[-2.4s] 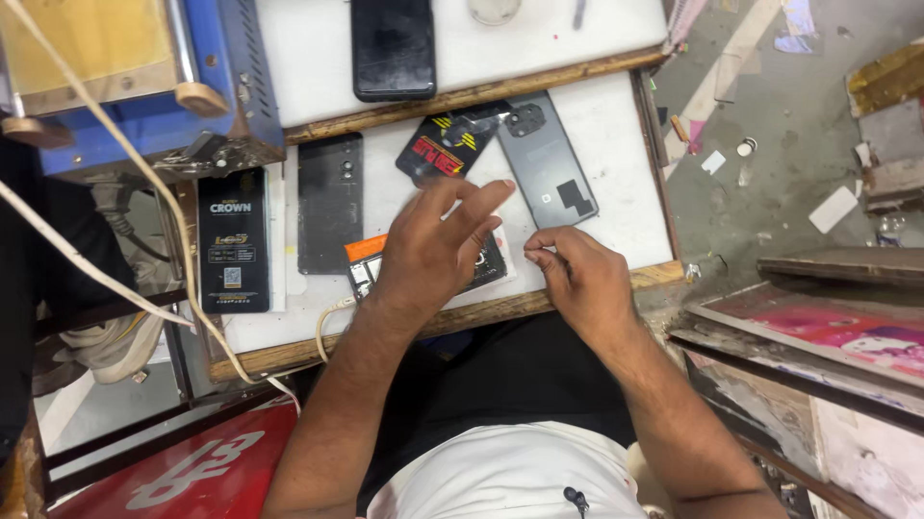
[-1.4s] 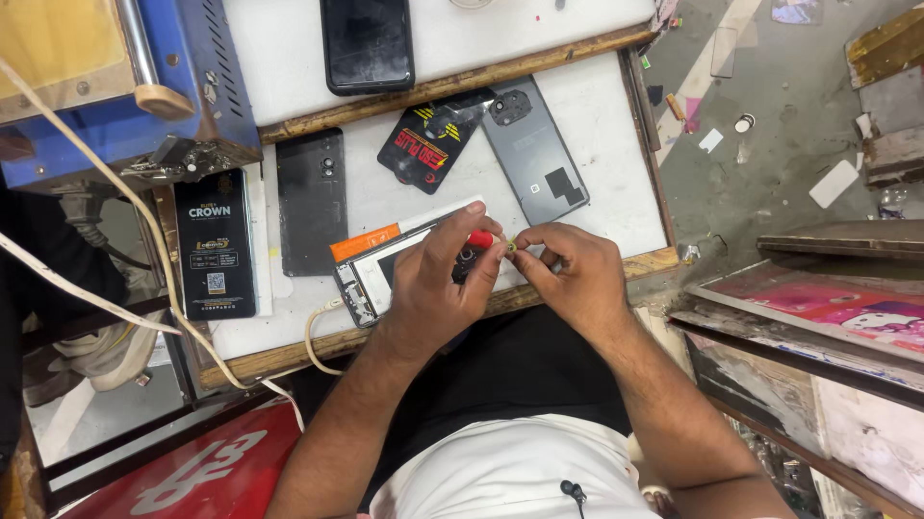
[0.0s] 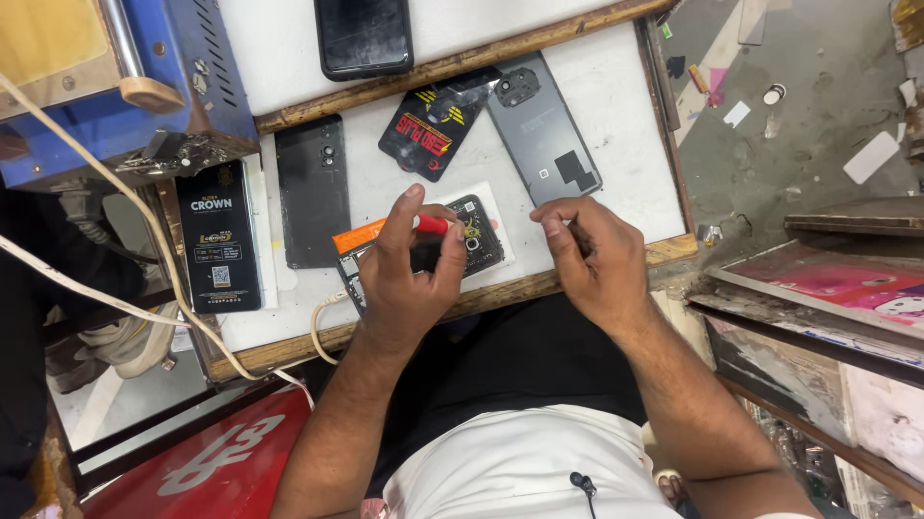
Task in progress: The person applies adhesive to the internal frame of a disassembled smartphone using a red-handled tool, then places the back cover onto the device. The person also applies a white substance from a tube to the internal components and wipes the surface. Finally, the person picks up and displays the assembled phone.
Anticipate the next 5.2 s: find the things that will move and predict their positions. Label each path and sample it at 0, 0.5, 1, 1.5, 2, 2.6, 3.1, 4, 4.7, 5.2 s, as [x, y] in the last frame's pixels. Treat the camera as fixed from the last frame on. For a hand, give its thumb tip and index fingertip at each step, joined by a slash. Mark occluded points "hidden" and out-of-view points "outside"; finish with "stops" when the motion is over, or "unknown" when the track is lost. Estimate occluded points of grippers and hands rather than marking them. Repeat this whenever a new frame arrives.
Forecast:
red-handled screwdriver: [436, 225] [441, 228] [452, 234] hidden hidden hidden hidden [464, 246] [478, 256] [442, 214]
left hand: [456, 226]/[412, 187] [460, 226]/[421, 193] [471, 234]/[443, 208] [485, 241]/[516, 207] [481, 237]/[508, 197] [480, 246]/[502, 204] [481, 247]/[506, 215] [490, 250]/[450, 210] [501, 255]/[467, 233] [469, 213]/[426, 181]
right hand: [551, 218]/[546, 215] [551, 218]/[547, 219] [552, 217]/[547, 218] [618, 156]/[611, 137] [607, 138]/[620, 133] [517, 249]/[510, 241] [506, 257]/[509, 242] [509, 256]/[510, 240] [506, 265]/[511, 227] [528, 242]/[530, 211]

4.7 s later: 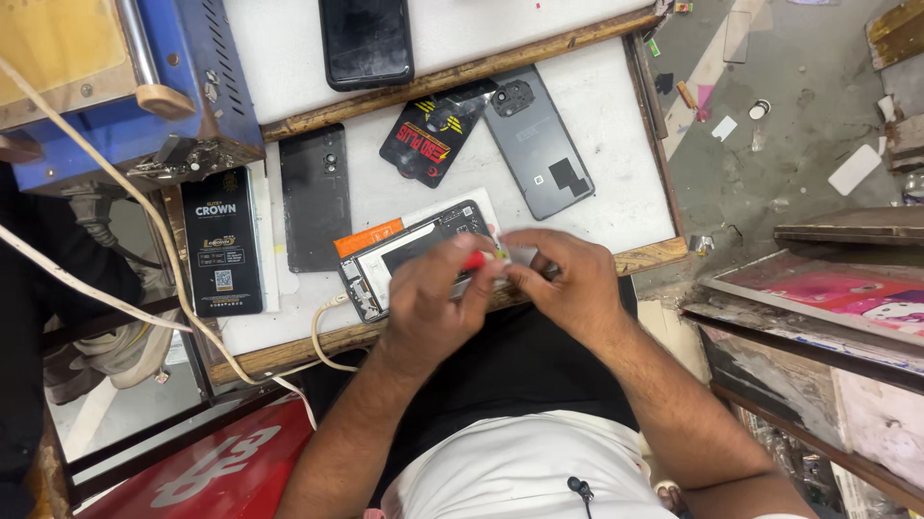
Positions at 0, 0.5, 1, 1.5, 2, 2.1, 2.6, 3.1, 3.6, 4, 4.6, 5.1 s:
red-handled screwdriver: [475, 259] [440, 219] [443, 220] [467, 222] hidden hidden hidden hidden hidden [453, 215] [486, 265] [512, 272]
left hand: [498, 259]/[464, 237] [467, 218]/[425, 186] [468, 218]/[429, 188] [480, 225]/[467, 193] [485, 232]/[505, 194] [480, 227]/[499, 187] [490, 213]/[512, 172] [500, 205]/[513, 163] [484, 225]/[508, 185] [476, 220]/[461, 186] [512, 269]/[471, 237] [525, 276]/[501, 263]
right hand: [503, 270]/[508, 232] [525, 247]/[526, 216] [526, 246]/[525, 222] [527, 246]/[524, 223] [612, 170]/[607, 148] [603, 164]/[601, 149] [611, 146]/[613, 142] [634, 160]/[644, 157] [608, 207]/[625, 198] [536, 259]/[534, 252] [521, 268]/[532, 255] [522, 267]/[534, 253]

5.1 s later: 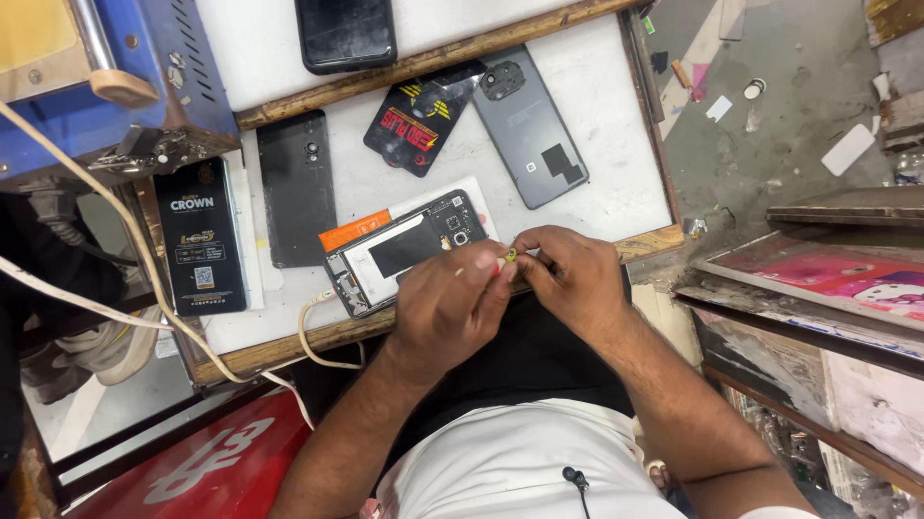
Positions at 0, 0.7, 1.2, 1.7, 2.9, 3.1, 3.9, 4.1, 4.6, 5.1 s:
red-handled screwdriver: [498, 262] [433, 269] [464, 273] hidden hidden hidden hidden hidden hidden hidden
left hand: [513, 266]/[485, 253] [463, 264]/[416, 248] [482, 286]/[495, 270] [481, 291]/[508, 265] [463, 270]/[487, 234] [470, 265]/[487, 231] [465, 273]/[487, 247] [470, 282]/[491, 256] [473, 274]/[494, 247] [456, 269]/[452, 248]
right hand: [512, 256]/[523, 241] [524, 239]/[520, 222] [550, 257]/[534, 247] unknown

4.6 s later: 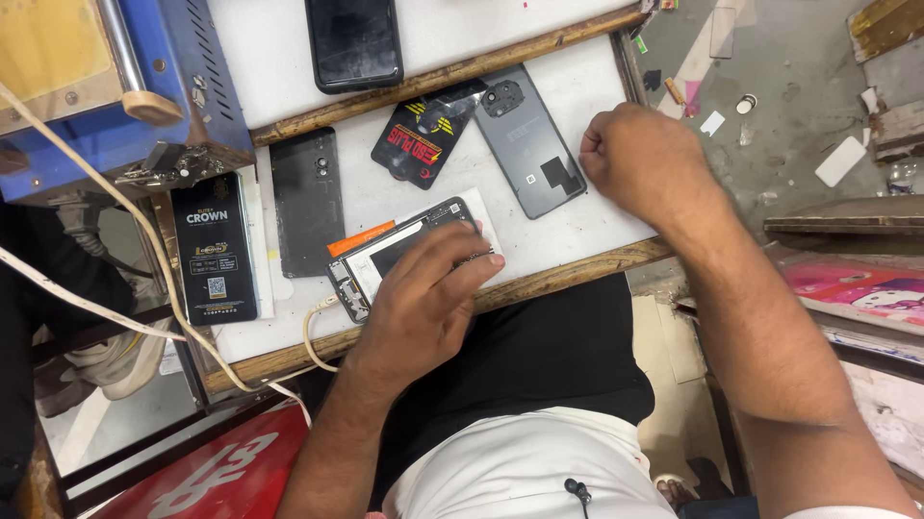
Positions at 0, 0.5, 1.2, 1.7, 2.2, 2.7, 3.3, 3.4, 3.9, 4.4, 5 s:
red-handled screwdriver: hidden hidden [432, 287] [449, 292] [470, 294] [442, 287] [443, 265] [445, 265] [458, 268] [478, 268] hidden
left hand: [471, 284]/[491, 257] [454, 279]/[450, 259] [459, 293]/[401, 260] [474, 291]/[424, 272] [488, 297]/[454, 292] [471, 283]/[416, 265] [480, 262]/[432, 240] [482, 263]/[437, 241] [489, 271]/[450, 248] [489, 276]/[503, 262] [479, 274]/[500, 243]
right hand: [591, 158]/[597, 153] [614, 209]/[608, 229] [515, 276]/[510, 271] [509, 275]/[503, 271] [506, 274]/[501, 269] [503, 278]/[500, 245] [534, 253]/[516, 225] [533, 253]/[516, 225] [534, 256]/[515, 225] [532, 260]/[514, 241] [477, 310]/[482, 285]

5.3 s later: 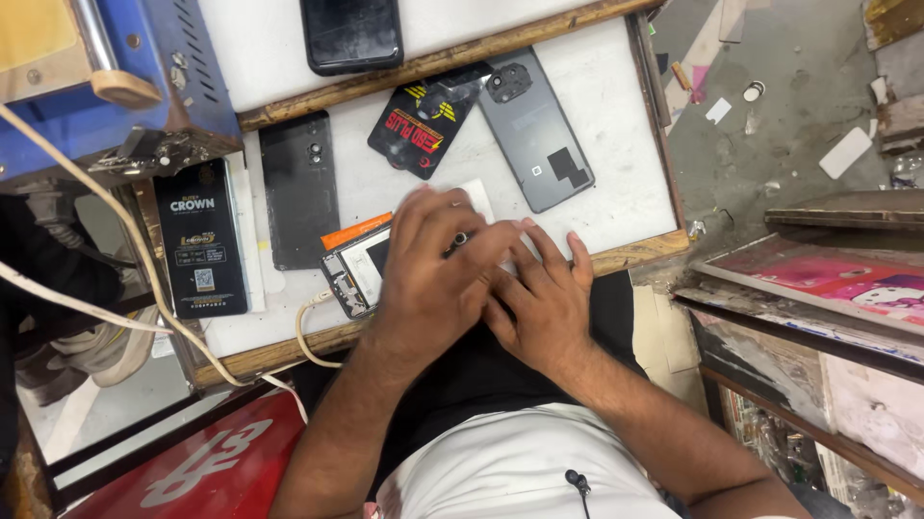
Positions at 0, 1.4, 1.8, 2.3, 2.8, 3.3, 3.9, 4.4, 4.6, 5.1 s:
red-handled screwdriver: hidden [490, 268] [306, 223] [400, 184] [405, 131] stops
grey phone back cover with round camera ring: [536, 130] [536, 130] [536, 130] [536, 130] [536, 130] [536, 130] [559, 124] [474, 170] [415, 192] [617, 237]
left hand: [492, 263]/[518, 233] [500, 279]/[520, 264] [318, 231]/[300, 191] [385, 207]/[402, 154] [450, 287]/[455, 194] [526, 252]/[536, 176] [583, 225]/[599, 201] [418, 171]/[419, 138] [352, 203]/[339, 166] [386, 272]/[368, 235]
right hand: [487, 292]/[492, 265] [494, 305]/[491, 268] [554, 352]/[538, 345] [595, 211]/[596, 180] [589, 203]/[592, 174] [582, 211]/[583, 181] [578, 208]/[569, 179] [557, 240]/[561, 206] [553, 315]/[547, 291] [615, 269]/[593, 301]

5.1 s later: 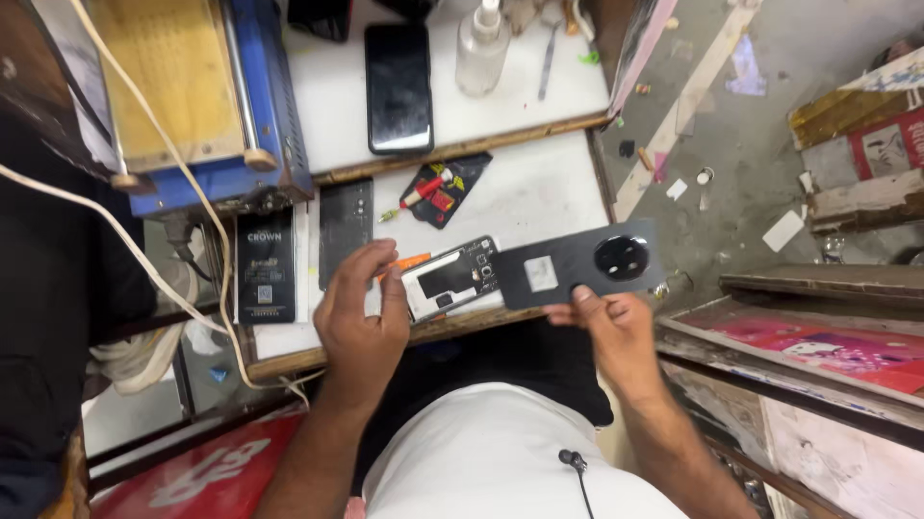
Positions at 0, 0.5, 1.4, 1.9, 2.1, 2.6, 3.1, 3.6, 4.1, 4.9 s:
grey phone back cover with round camera ring: [577, 265] [389, 230] [461, 277] [496, 332] [480, 312] [451, 275] [456, 274] [455, 281] [461, 280] [451, 282]
left hand: [409, 278]/[401, 248] [409, 309]/[381, 243] [449, 322]/[454, 277] [423, 348]/[491, 300] [466, 380]/[502, 327] [438, 325]/[445, 278] [444, 326]/[450, 277] [444, 327]/[446, 283] [446, 327]/[441, 291] [419, 317]/[398, 269]
right hand: [578, 293]/[562, 321] [559, 279]/[534, 278] [539, 258]/[547, 238] [542, 269]/[547, 250] [540, 275]/[540, 257] [543, 277]/[547, 253] [531, 337]/[520, 322] [494, 297]/[497, 273] [494, 298]/[501, 270] [488, 294]/[505, 273]

